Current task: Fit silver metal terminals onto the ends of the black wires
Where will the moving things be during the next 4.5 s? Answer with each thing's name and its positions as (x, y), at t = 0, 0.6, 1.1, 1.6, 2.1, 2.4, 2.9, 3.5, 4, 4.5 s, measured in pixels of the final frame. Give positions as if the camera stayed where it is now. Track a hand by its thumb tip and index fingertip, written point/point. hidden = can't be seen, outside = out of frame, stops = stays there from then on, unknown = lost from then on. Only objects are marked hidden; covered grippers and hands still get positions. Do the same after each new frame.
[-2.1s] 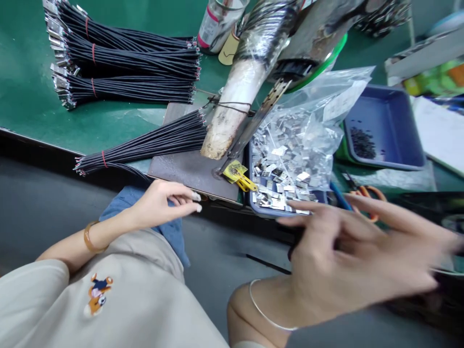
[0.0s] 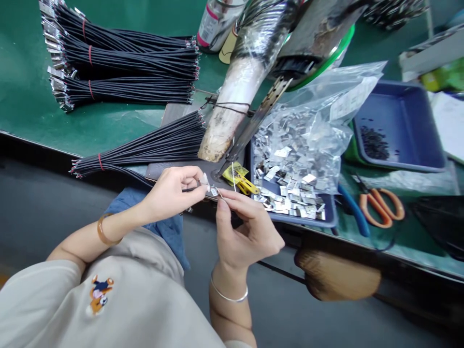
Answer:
black wire: (190, 189) (188, 187) (194, 180) (195, 177) (195, 177) (193, 180) (195, 183) (195, 181) (194, 183) (188, 194)
silver metal terminal: (214, 191) (221, 186) (217, 180) (219, 178) (221, 177) (220, 179) (221, 183) (225, 180) (222, 184) (221, 196)
thin solder wire: (234, 178) (233, 175) (235, 168) hidden hidden hidden hidden hidden hidden (258, 183)
left hand: (208, 192)/(202, 195) (210, 194)/(208, 197) (212, 186)/(210, 192) (215, 181)/(214, 185) (213, 180)/(214, 185) (214, 183)/(212, 187) (209, 186)/(208, 193) (213, 184)/(212, 190) (209, 187)/(209, 193) (209, 196)/(199, 211)
right hand: (217, 201)/(218, 200) (226, 200)/(227, 202) (217, 194)/(218, 200) (217, 190)/(219, 194) (217, 186)/(220, 190) (218, 186)/(219, 191) (249, 200)/(249, 199) (225, 187)/(225, 186) (229, 199)/(248, 185) (253, 221)/(247, 217)

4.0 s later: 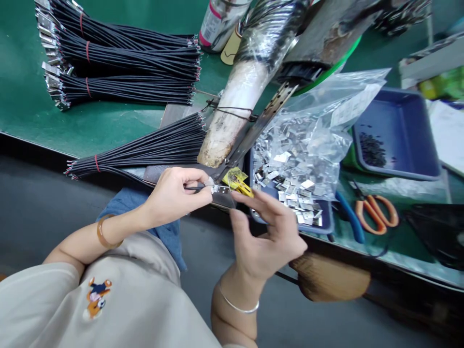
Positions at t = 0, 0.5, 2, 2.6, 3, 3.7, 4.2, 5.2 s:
black wire: (193, 188) (186, 198) (189, 185) (189, 188) (177, 203) hidden hidden hidden
black wire: hidden hidden hidden hidden hidden (200, 184) (189, 192) (187, 195)
silver metal terminal: (221, 189) (220, 202) (220, 183) (218, 187) hidden hidden hidden hidden
silver metal terminal: hidden hidden hidden hidden hidden hidden (253, 200) (221, 196)
thin solder wire: hidden (258, 191) (242, 167) (244, 166) hidden hidden (238, 194) (232, 181)
left hand: (207, 192)/(207, 198) (208, 201)/(196, 216) (211, 185)/(216, 190) (209, 190)/(210, 194) (201, 210)/(199, 212) (197, 187)/(194, 190) (207, 203)/(206, 204) (211, 201)/(205, 204)
right hand: (227, 204)/(248, 192) (252, 230)/(246, 225) (215, 196)/(217, 200) (215, 200)/(219, 204) (331, 222)/(343, 223) (265, 186)/(269, 194) (248, 202)/(254, 209) (224, 208)/(229, 209)

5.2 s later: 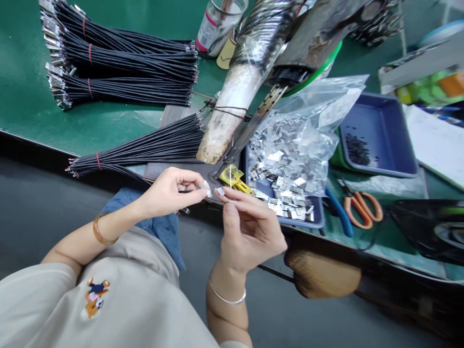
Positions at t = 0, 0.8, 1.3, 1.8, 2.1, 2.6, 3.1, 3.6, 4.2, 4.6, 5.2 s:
black wire: (187, 191) (187, 186) (190, 179) (191, 180) (193, 180) (192, 183) (194, 183) (190, 190) (189, 183) (190, 178) (195, 199)
silver metal terminal: (220, 191) (215, 186) (217, 181) (219, 180) (220, 180) (219, 183) (218, 185) (217, 192) (217, 181) (216, 179) (223, 202)
thin solder wire: (231, 177) (231, 176) (234, 170) (230, 156) hidden hidden hidden (226, 175) hidden hidden (223, 185)
left hand: (210, 197)/(204, 200) (210, 191)/(207, 196) (211, 183)/(207, 191) (213, 184)/(212, 189) (214, 183)/(212, 188) (211, 186)/(211, 190) (211, 188)/(213, 192) (210, 195)/(204, 200) (207, 186)/(210, 194) (208, 182)/(213, 186) (203, 205)/(208, 208)
right hand: (223, 203)/(228, 203) (214, 199)/(220, 202) (215, 194)/(218, 193) (215, 191)/(216, 195) (215, 188)/(217, 189) (213, 191)/(219, 193) (213, 191)/(219, 193) (216, 197)/(218, 200) (214, 190)/(216, 190) (212, 187)/(214, 190) (229, 192)/(232, 198)

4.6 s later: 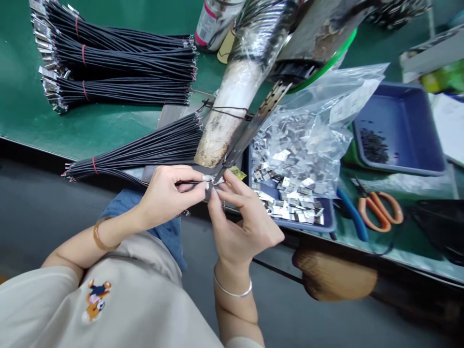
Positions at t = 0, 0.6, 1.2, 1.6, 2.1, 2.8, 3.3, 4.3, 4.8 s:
black wire: (188, 182) (193, 204) (183, 196) (184, 202) (179, 198) (183, 193) (188, 187) (191, 191) hidden
silver metal terminal: (215, 183) (222, 207) (209, 196) (214, 200) (210, 201) (213, 196) (216, 184) (218, 192) hidden
thin solder wire: hidden (222, 189) (235, 186) (231, 188) (232, 187) (248, 183) (233, 170) hidden hidden
left hand: (206, 186)/(213, 190) (202, 211)/(207, 213) (200, 199)/(207, 210) (198, 203)/(202, 216) (200, 201)/(201, 214) (208, 200)/(200, 204) (208, 185)/(203, 192) (209, 194)/(205, 199) (190, 176)/(191, 177)
right hand: (211, 191)/(213, 194) (229, 197)/(232, 203) (205, 205)/(210, 205) (210, 205)/(207, 211) (202, 204)/(201, 204) (280, 221)/(297, 223) (212, 196)/(213, 197) (234, 202)/(236, 202) (288, 193)/(300, 203)

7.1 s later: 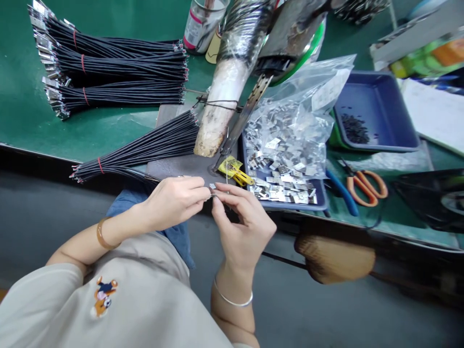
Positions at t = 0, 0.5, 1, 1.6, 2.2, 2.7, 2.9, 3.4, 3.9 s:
black wire: (210, 195) (189, 184) (190, 179) (192, 172) (193, 172) (193, 176) (194, 174) (196, 185) (190, 189)
silver metal terminal: (213, 187) (227, 182) (216, 180) (216, 172) (217, 173) (219, 176) (218, 173) (219, 187) (213, 192)
left hand: (203, 196)/(200, 207) (212, 192)/(208, 193) (214, 185)/(209, 192) (211, 174)/(214, 179) (211, 176)/(214, 181) (210, 179)/(214, 183) (210, 177)/(214, 180) (213, 188)/(212, 196) (209, 196)/(207, 205)
right hand: (214, 198)/(211, 196) (232, 200)/(231, 193) (217, 192)/(222, 196) (219, 184)/(218, 193) (214, 185)/(218, 183) (213, 187)/(217, 189) (214, 182)/(216, 182) (220, 192)/(220, 195) (218, 190)/(221, 194)

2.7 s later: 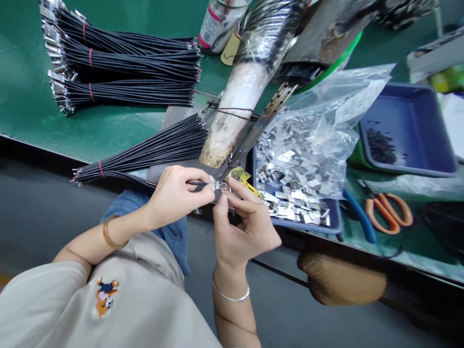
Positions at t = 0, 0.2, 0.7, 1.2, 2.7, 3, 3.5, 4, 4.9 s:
black wire: (196, 184) (197, 181) (198, 194) (191, 198) (193, 190) (194, 185) (194, 188) (186, 206) hidden
silver metal terminal: (223, 187) (223, 183) (223, 198) (215, 204) (223, 192) (222, 186) (219, 186) hidden hidden
thin solder wire: hidden hidden (226, 182) (234, 186) (233, 181) (235, 177) (238, 163) hidden hidden
left hand: (213, 190)/(217, 193) (213, 187)/(218, 190) (216, 200)/(214, 207) (210, 208)/(207, 217) (211, 193)/(207, 200) (212, 183)/(204, 194) (211, 187)/(207, 195) (208, 210)/(207, 213) (197, 188)/(196, 190)
right hand: (216, 197)/(220, 200) (218, 192)/(220, 193) (223, 204)/(222, 207) (220, 201)/(223, 205) (225, 203)/(227, 205) (219, 196)/(220, 196) (217, 199)/(217, 207) unknown

